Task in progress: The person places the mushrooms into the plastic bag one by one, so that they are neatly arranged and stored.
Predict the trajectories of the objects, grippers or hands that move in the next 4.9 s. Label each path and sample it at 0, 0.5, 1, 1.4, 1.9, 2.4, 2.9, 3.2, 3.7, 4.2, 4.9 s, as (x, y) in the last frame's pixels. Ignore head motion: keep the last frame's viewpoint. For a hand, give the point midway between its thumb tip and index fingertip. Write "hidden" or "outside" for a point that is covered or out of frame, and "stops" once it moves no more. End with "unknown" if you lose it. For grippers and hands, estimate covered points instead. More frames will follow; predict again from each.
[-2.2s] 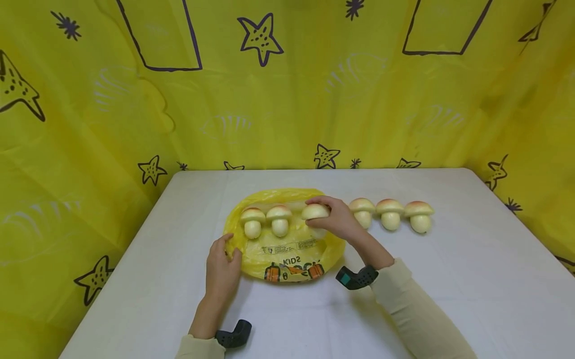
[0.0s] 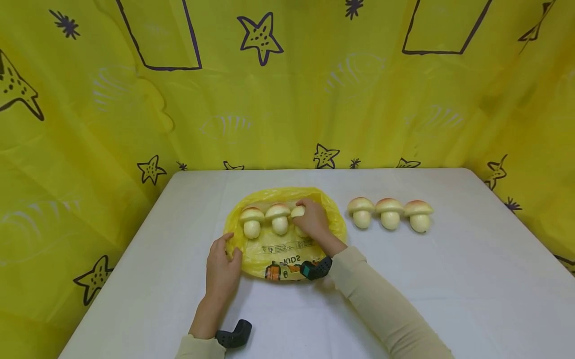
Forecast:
right hand: (299, 213) (302, 210) (303, 208) (323, 199) (340, 195) (357, 196) (368, 198) (366, 202) (361, 204) (356, 205) (354, 206)

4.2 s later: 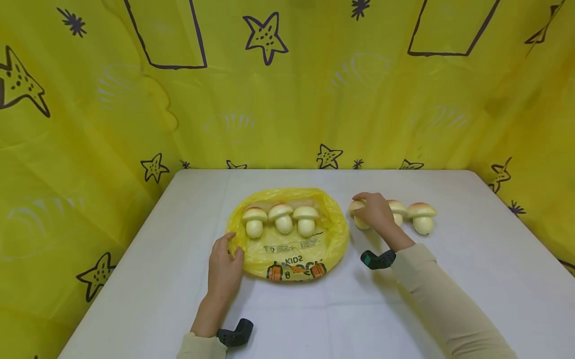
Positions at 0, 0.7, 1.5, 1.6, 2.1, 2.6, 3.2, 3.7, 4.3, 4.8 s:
cream toy mushroom with reddish cap: (359, 213) (358, 213) (362, 213) (363, 213) (365, 213) (364, 213) (361, 213) (353, 215) (318, 225) (301, 230)
right hand: (359, 206) (357, 207) (362, 204) (362, 205) (364, 206) (362, 205) (359, 206) (350, 210) (315, 219) (298, 226)

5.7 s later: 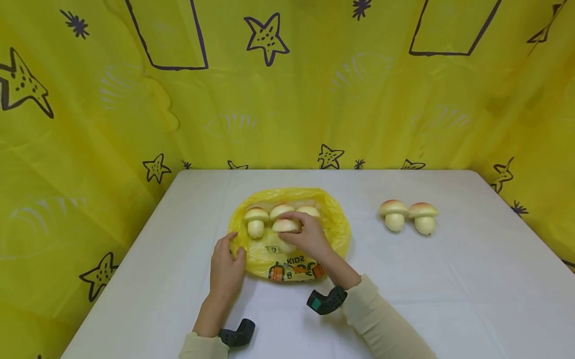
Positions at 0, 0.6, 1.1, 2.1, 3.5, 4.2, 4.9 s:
cream toy mushroom with reddish cap: (286, 232) (278, 234) (270, 237) (258, 246) stops
right hand: (282, 227) (274, 227) (266, 231) (256, 238) (277, 230) (310, 215) (325, 206)

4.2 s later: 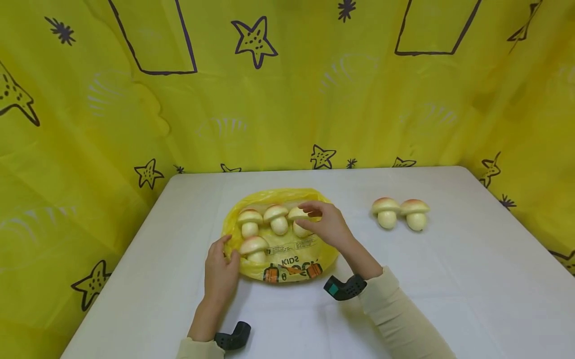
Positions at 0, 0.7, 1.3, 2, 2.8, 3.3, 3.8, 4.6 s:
right hand: (302, 215) (317, 206) (331, 200) (353, 192) (374, 188) (383, 191) (385, 201) (381, 206)

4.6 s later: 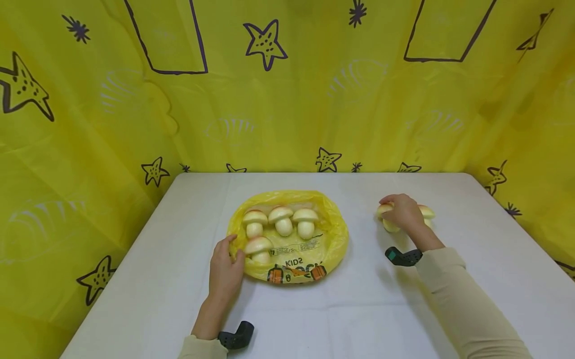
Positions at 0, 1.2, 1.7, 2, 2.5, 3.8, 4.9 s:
cream toy mushroom with reddish cap: (388, 216) (384, 218) (381, 219) (378, 217) (369, 215) (313, 232) (289, 245)
right hand: (386, 210) (382, 210) (378, 211) (375, 211) (367, 207) (309, 226) (284, 240)

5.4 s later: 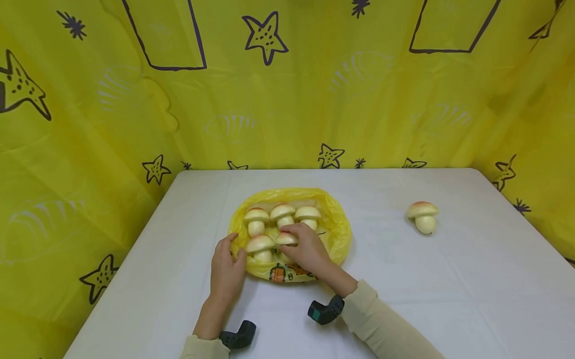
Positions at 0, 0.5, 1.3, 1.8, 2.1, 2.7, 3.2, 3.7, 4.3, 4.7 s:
right hand: (283, 239) (282, 236) (293, 232) (309, 226) (314, 223) (332, 216) (345, 213) (359, 208) (380, 204) (393, 202)

